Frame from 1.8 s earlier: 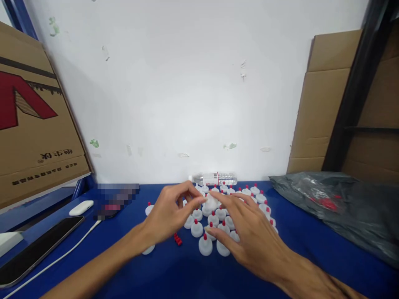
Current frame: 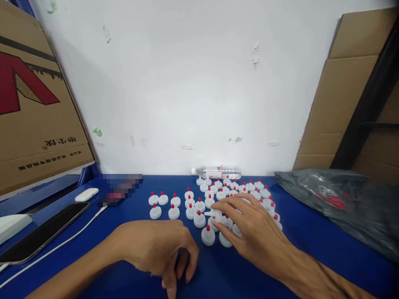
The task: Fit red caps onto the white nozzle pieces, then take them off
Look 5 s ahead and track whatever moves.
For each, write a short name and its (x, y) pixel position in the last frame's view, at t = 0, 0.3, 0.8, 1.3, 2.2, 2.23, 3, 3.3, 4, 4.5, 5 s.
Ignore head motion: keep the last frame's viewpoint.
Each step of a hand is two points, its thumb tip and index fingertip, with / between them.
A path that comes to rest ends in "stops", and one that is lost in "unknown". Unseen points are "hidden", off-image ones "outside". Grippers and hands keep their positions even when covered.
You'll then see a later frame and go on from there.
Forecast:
white nozzle piece: (216, 215) (215, 215) (217, 215) (219, 214) (217, 220) (217, 220) (214, 227) (210, 200) hidden hidden hidden
white nozzle piece: (200, 181) (200, 181) (200, 181) (200, 181) (200, 181) (200, 181) (200, 181) (200, 181) (200, 181) (208, 179) (222, 213)
left hand: outside/(186, 293) (183, 261)/(197, 265) (206, 216)/(206, 212) (210, 214)/(209, 211) (213, 213)/(206, 230) (213, 214)/(205, 232) (217, 226)/(202, 248) (203, 195)/(199, 202) (201, 180)/(200, 175) (205, 175)/(204, 179) (187, 226)/(193, 221)
right hand: (219, 219)/(212, 209) (217, 220)/(211, 209) (217, 222)/(211, 205) (220, 217)/(212, 203) (220, 225)/(215, 210) (220, 227)/(214, 212) (220, 237)/(211, 225) (221, 215)/(210, 198) (228, 213)/(215, 203) (226, 205)/(223, 182) (217, 218)/(214, 202)

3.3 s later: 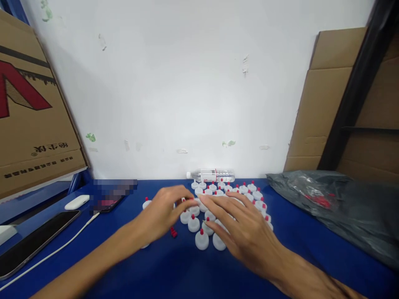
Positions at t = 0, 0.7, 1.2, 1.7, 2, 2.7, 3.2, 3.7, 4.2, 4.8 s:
white nozzle piece: (195, 185) (195, 185) (202, 183) (214, 216) (213, 218) (213, 224) (213, 224) (211, 223) (200, 216) hidden
small red cap: (173, 231) (173, 231) (173, 231) (173, 231) (173, 232) (189, 226) (202, 222) (202, 222) hidden hidden
left hand: (196, 199)/(193, 206) (195, 184)/(195, 179) (199, 180)/(198, 183) (181, 231)/(187, 226) (172, 236)/(180, 232) (201, 215)/(203, 213) (207, 222)/(207, 221) (206, 219)/(202, 237) (195, 211)/(205, 214) (198, 179)/(199, 181)
right hand: (213, 219)/(202, 202) (220, 216)/(206, 207) (218, 209)/(215, 186) (209, 222)/(206, 206) (209, 224)/(207, 212) (209, 231)/(215, 223) (207, 229)/(209, 218) (209, 229)/(207, 219) (219, 205)/(215, 200) (221, 208)/(214, 207)

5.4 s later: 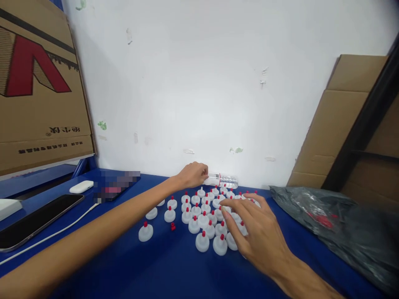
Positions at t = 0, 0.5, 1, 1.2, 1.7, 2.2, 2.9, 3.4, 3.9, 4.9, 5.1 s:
white nozzle piece: (214, 201) (220, 217) (217, 222) (218, 217) (212, 221) (212, 223) (214, 226) (214, 233) (180, 188) (175, 206) hidden
small red cap: (173, 225) (173, 225) (173, 225) (172, 223) (184, 221) (200, 219) (202, 223) (204, 231) (174, 185) hidden hidden
left hand: (210, 178)/(209, 172) (208, 210)/(205, 212) (165, 222)/(176, 224) (166, 222)/(172, 229) (192, 227)/(195, 227) (204, 223)/(202, 222) (202, 225)/(202, 227) (203, 229)/(200, 246) (179, 185)/(180, 188) (183, 201)/(180, 206) (184, 215)/(176, 223)
right hand: (228, 212)/(220, 206) (217, 222)/(213, 198) (220, 225)/(209, 207) (220, 219)/(217, 210) (214, 226)/(210, 212) (212, 230)/(210, 216) (213, 233)/(210, 214) (212, 238)/(207, 219) (220, 220)/(212, 208) (208, 236)/(198, 218) (211, 235)/(198, 214)

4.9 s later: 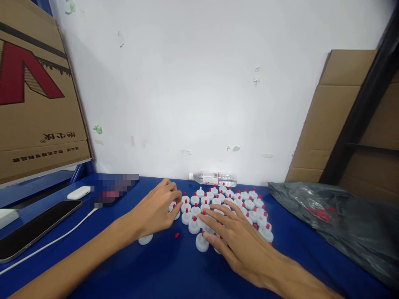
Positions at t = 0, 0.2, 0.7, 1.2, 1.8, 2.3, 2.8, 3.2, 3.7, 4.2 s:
white nozzle piece: (200, 193) (200, 193) (200, 193) (200, 193) (200, 193) (203, 180) (209, 210) (195, 223) (196, 225) (197, 227)
small red cap: (177, 235) (177, 235) (193, 229) (207, 222) hidden hidden hidden (214, 223) (210, 225) (213, 227)
white nozzle piece with red cap: (202, 243) (202, 243) (188, 251) stops
left hand: (181, 202)/(179, 208) (183, 217)/(176, 225) (184, 219)/(178, 227) (210, 229)/(205, 227) (199, 188)/(198, 189) (206, 177)/(207, 173) (211, 210)/(208, 210) (217, 249)/(209, 208) (220, 244)/(207, 210) (219, 244)/(206, 212)
right hand: (207, 236)/(197, 219) (210, 235)/(197, 214) (196, 277)/(184, 253) (211, 230)/(205, 221) (214, 230)/(206, 228) (219, 231)/(206, 236) (220, 218)/(214, 217) (215, 220)/(210, 220) (208, 223)/(207, 225) (216, 229)/(208, 230)

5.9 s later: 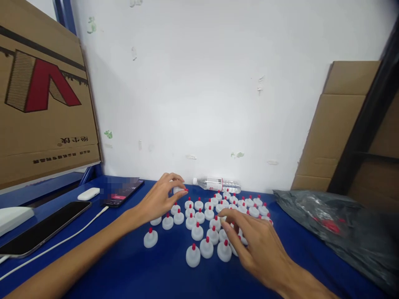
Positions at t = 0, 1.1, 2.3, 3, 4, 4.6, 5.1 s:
white nozzle piece: (178, 191) (184, 202) hidden hidden hidden hidden hidden
white nozzle piece with red cap: (150, 239) (150, 239) (150, 239) (155, 243) (158, 251) stops
white nozzle piece with red cap: hidden hidden (237, 247) (237, 247) (237, 257) stops
white nozzle piece with red cap: hidden hidden (270, 244) (274, 248) (275, 250) (274, 250) (282, 254)
white nozzle piece with red cap: (168, 223) (168, 223) (168, 223) (172, 227) (180, 234) stops
left hand: (188, 191)/(186, 193) (184, 195)/(187, 197) (186, 193)/(187, 197) (177, 194)/(184, 197) (185, 197)/(186, 191) stops
right hand: (226, 226)/(219, 220) (224, 233)/(213, 226) (244, 195)/(238, 192) (250, 190)/(237, 193) (244, 192)/(231, 194) (259, 186)/(247, 184) (237, 210)/(230, 201)

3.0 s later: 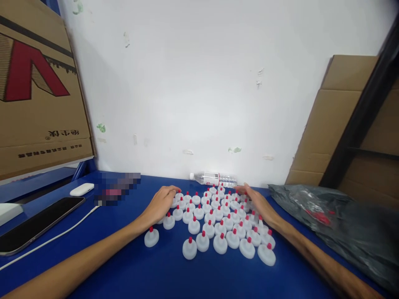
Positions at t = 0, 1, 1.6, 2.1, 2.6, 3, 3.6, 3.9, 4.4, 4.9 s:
white nozzle piece with red cap: (152, 238) (154, 245) stops
white nozzle piece with red cap: (220, 244) (219, 250) (219, 250) (219, 250) (219, 250) (219, 250) (218, 251) (217, 253) stops
white nozzle piece with red cap: (233, 239) (233, 249) (233, 248) (233, 248) (233, 248) (233, 248) (232, 253) (232, 254) (233, 257) (231, 258)
white nozzle piece with red cap: (247, 248) (247, 252) (248, 253) (248, 253) (248, 253) (248, 253) (248, 257) (249, 259) (251, 262) (251, 264)
white nozzle piece with red cap: (267, 255) (267, 255) (267, 255) (267, 255) (267, 255) (265, 260) (267, 262) stops
white nozzle piece with red cap: (267, 239) (268, 241) (268, 241) (275, 245) (276, 246) (271, 248) stops
white nozzle piece with red cap: (253, 237) (253, 242) (253, 242) (253, 242) (253, 242) (253, 242) (253, 243) stops
white nozzle piece with red cap: (169, 222) (176, 228) stops
white nozzle piece with red cap: (178, 213) (178, 215) (179, 215) (179, 215) (179, 215) (181, 215) (183, 218) stops
left hand: (173, 189)/(181, 192) (182, 192)/(182, 186) (180, 190)/(183, 190) (180, 191)/(184, 190) (177, 187)/(184, 187) (186, 188)/(191, 186) (191, 193)/(197, 188) (190, 192)/(198, 187) (180, 185)/(185, 184) (179, 186)/(185, 188)
right hand: (246, 184)/(234, 188) (240, 187)/(228, 189) (256, 181)/(243, 179) (233, 204)/(226, 195) (248, 183)/(235, 187) (255, 178)/(242, 183) (241, 182)/(229, 184) (241, 182)/(229, 183) (243, 185)/(232, 186) (236, 190)/(227, 191)

